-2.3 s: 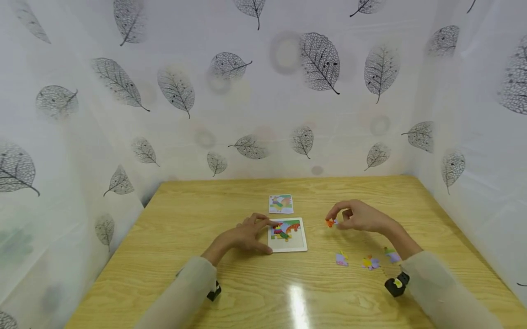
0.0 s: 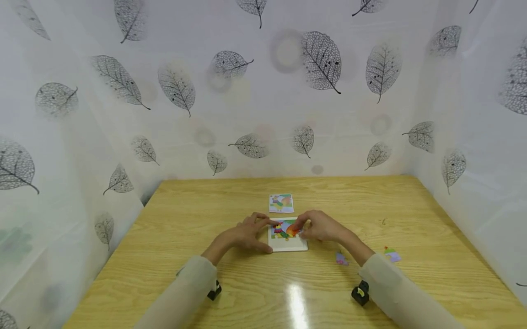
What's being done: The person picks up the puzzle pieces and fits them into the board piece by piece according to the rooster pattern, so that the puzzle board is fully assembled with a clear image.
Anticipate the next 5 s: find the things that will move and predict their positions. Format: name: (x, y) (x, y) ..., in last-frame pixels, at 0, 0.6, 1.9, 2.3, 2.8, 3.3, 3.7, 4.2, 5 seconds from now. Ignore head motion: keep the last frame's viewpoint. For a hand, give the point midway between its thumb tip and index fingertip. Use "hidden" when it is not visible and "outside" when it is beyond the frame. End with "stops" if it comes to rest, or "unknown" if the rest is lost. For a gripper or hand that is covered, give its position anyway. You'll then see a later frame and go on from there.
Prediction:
mostly purple puzzle piece: (342, 259) (342, 259) (340, 258) (338, 259) (315, 242) (289, 237) (277, 242) stops
right hand: (297, 234) (309, 235) (339, 259) (337, 261) (315, 244) (289, 239) (277, 244) stops

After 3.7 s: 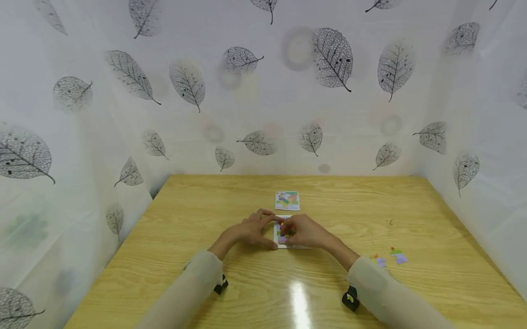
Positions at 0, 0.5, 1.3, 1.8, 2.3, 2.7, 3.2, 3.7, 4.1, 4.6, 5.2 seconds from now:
yellow and purple puzzle piece: (379, 261) (379, 261) (379, 261) (379, 261) (379, 261) (379, 261) (376, 261) (369, 261) (371, 265) (341, 249) (301, 239)
right hand: (283, 240) (282, 241) (284, 243) (310, 236) (349, 243) (368, 249) (375, 260) (368, 258) (371, 264) (342, 249) (304, 241)

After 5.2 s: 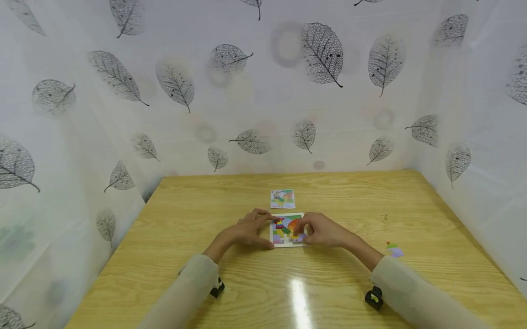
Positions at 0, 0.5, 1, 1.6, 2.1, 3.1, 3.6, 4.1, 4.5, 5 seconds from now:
green and purple puzzle piece: (395, 250) (395, 250) (395, 250) (395, 250) (395, 250) (395, 252) (367, 237) (329, 230) (309, 234) (300, 237)
right hand: (301, 239) (291, 241) (292, 242) (331, 235) (381, 235) (393, 252) (366, 237) (329, 231) (309, 235) (300, 239)

